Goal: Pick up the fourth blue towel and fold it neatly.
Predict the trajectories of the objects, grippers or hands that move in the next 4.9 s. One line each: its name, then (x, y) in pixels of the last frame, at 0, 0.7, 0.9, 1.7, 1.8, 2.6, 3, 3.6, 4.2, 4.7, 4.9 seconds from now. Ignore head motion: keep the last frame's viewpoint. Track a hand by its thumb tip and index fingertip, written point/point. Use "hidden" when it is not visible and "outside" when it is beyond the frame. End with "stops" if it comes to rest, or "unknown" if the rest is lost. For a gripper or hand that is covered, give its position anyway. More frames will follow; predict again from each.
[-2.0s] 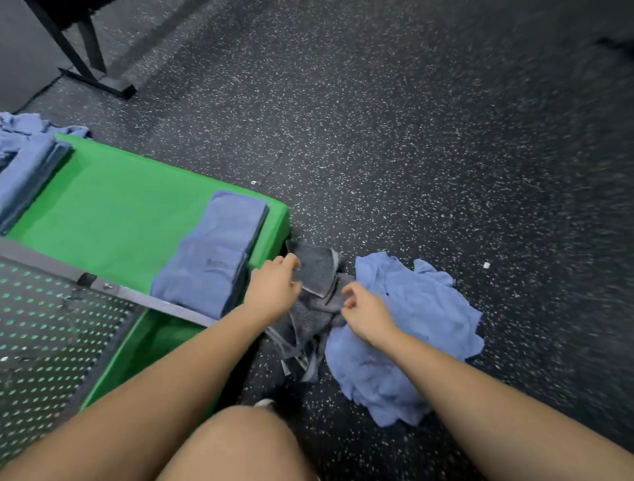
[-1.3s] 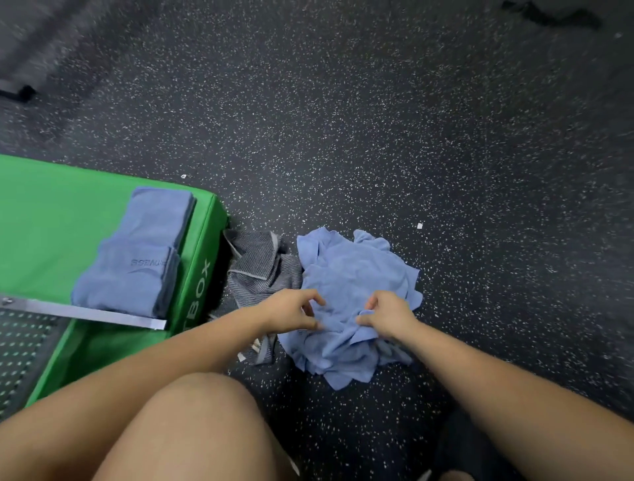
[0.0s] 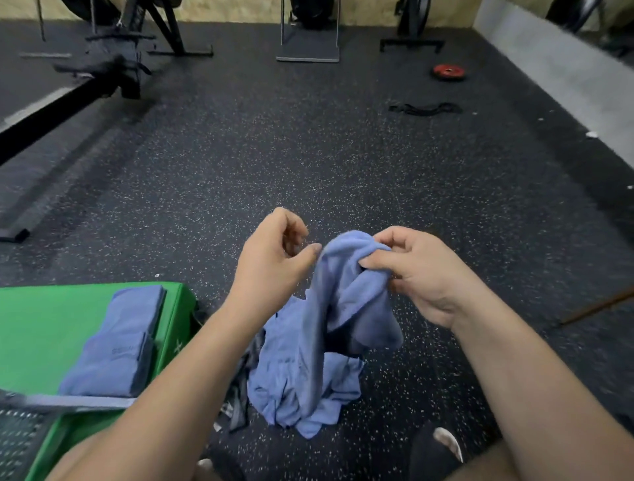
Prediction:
blue towel with printed logo: (342, 298) (326, 264) (318, 273) (335, 275) (344, 269) (347, 257) (336, 278) (324, 289) (312, 289) (315, 292) (316, 292)
left hand: (315, 247)/(302, 241) (298, 245)/(297, 243) (301, 239)/(302, 241) (319, 267)/(311, 268) (310, 268)/(302, 271) (250, 235)/(250, 242) (283, 233)/(279, 247) (314, 245)/(313, 253) (302, 233)/(307, 237) (298, 240)/(304, 240) (287, 232)/(296, 233)
right hand: (360, 264)/(363, 254) (371, 227)/(376, 224) (356, 256)/(363, 241) (353, 209)/(353, 224) (371, 199)/(368, 212) (418, 179)/(410, 195) (373, 203)/(371, 213) (326, 236)/(328, 245) (315, 251)/(305, 243) (315, 255)/(311, 241) (315, 262)/(325, 257)

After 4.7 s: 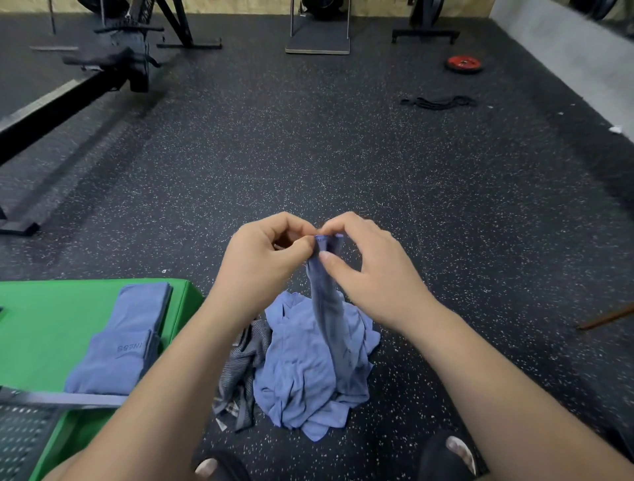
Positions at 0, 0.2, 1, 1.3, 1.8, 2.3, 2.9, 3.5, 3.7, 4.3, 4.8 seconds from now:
blue towel with printed logo: (327, 298) (329, 298) (327, 278) (333, 289) (366, 300) (386, 281) (366, 271) (357, 304) (358, 288) (371, 296) (358, 302)
left hand: (309, 242)/(316, 242) (298, 233)/(307, 234) (285, 220)/(296, 215) (322, 244)/(330, 236) (348, 254)/(344, 247) (349, 286)/(338, 293) (314, 253)/(315, 250) (330, 274)/(326, 273) (329, 282)/(327, 281) (348, 269)/(339, 276) (343, 272)/(336, 286)
right hand: (328, 258)/(324, 243) (327, 265)/(338, 261) (353, 239)/(354, 214) (329, 258)/(337, 254) (352, 222)/(352, 232) (395, 191)/(397, 205) (392, 207)/(390, 199) (342, 267)/(350, 271) (359, 252)/(365, 260) (351, 250)/(358, 258) (357, 261)/(368, 267)

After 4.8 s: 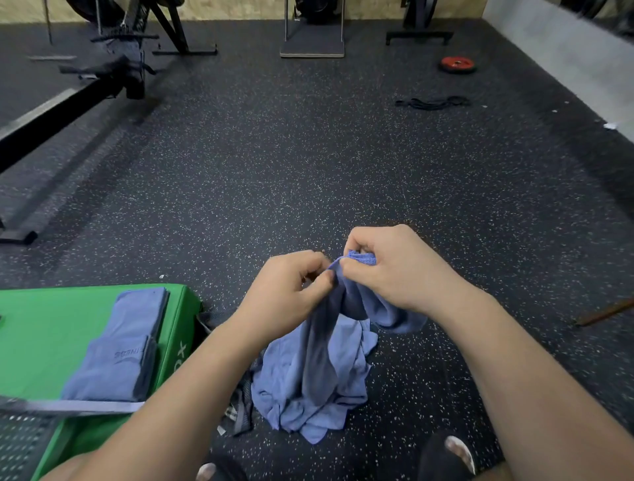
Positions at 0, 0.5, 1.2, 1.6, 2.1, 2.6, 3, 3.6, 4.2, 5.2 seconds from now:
blue towel with printed logo: (347, 303) (345, 244) (327, 247) (337, 271) (347, 330) (357, 309) (340, 314) (337, 309) (328, 306) (308, 300)
left hand: (331, 274)/(324, 287) (274, 259)/(257, 271) (237, 237)/(221, 257) (304, 258)/(302, 267) (319, 278)/(315, 286) (296, 266)/(291, 272) (325, 266)/(301, 279) (307, 277)/(311, 274) (304, 253)/(294, 260) (310, 261)/(319, 250)
right hand: (344, 262)/(356, 268) (399, 209)/(406, 218) (413, 217)/(413, 225) (363, 240)/(371, 241) (328, 289)/(336, 282) (359, 275)/(359, 271) (321, 285)/(329, 265) (318, 278)/(329, 275) (331, 256)/(333, 242) (334, 262)/(316, 240)

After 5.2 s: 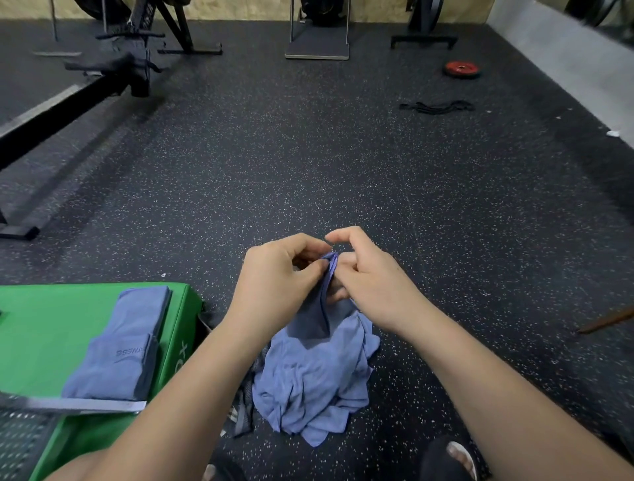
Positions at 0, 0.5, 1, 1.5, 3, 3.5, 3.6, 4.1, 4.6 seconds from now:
blue towel with printed logo: (317, 303) (339, 296) (345, 302) (329, 285) (365, 272) (364, 288) (364, 281) (375, 251) (372, 239)
left hand: (320, 263)/(330, 252) (320, 258)/(315, 251) (336, 276)/(317, 284) (305, 258)/(288, 269) (327, 281)/(310, 272) (323, 307)/(328, 311) (326, 307)/(325, 313) (301, 286)/(274, 292) (280, 257)/(278, 253)
right hand: (344, 265)/(327, 242) (336, 250)/(342, 253) (345, 251)/(352, 254) (362, 240)/(359, 239) (375, 225)/(378, 228) (370, 227)/(369, 231) (376, 221)/(375, 226) (427, 189)/(426, 195) (439, 190)/(437, 196)

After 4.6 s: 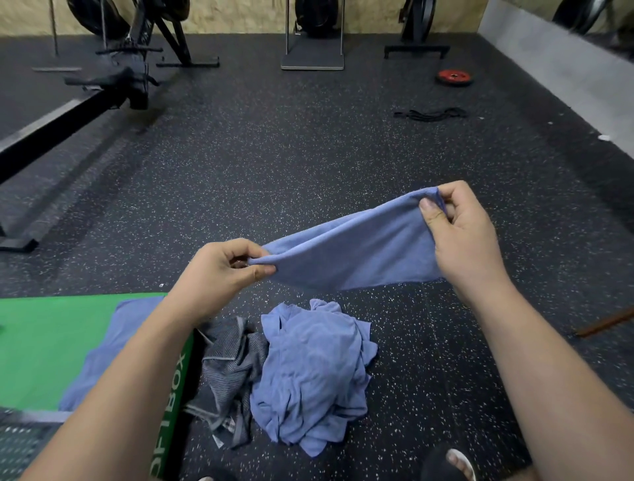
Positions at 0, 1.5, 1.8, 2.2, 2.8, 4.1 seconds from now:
blue towel with printed logo: (362, 248) (322, 251) (328, 273) (321, 296) (307, 278) (317, 254)
left hand: (273, 267)/(270, 263) (233, 211)/(214, 248) (276, 225)/(266, 256) (324, 261)/(319, 255) (305, 273)/(315, 236) (281, 225)/(285, 229)
right hand: (425, 199)/(424, 205) (418, 199)/(417, 212) (395, 212)/(400, 226) (334, 250)/(348, 264) (331, 261)/(331, 249) (356, 208)/(365, 223)

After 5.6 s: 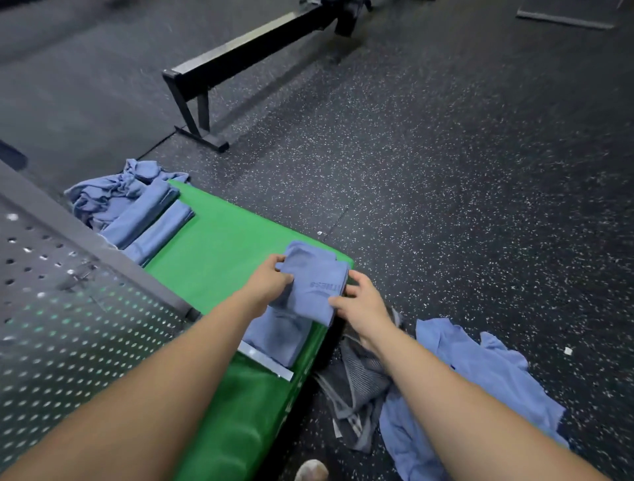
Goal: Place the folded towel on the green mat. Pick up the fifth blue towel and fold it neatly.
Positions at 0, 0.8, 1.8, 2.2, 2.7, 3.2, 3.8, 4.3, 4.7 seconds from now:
blue towel with printed logo: (313, 286) (306, 268) stops
blue towel: (485, 387) (485, 387) (464, 417) (471, 429) (553, 432) outside outside outside outside
left hand: (287, 280)/(290, 264) (280, 263)/(279, 245) (457, 415)/(450, 383) (484, 387)/(479, 389) outside outside outside outside outside
right hand: (329, 307)/(343, 276) (322, 290)/(329, 269) (488, 427)/(492, 419) (515, 422)/(513, 410) outside outside outside outside outside

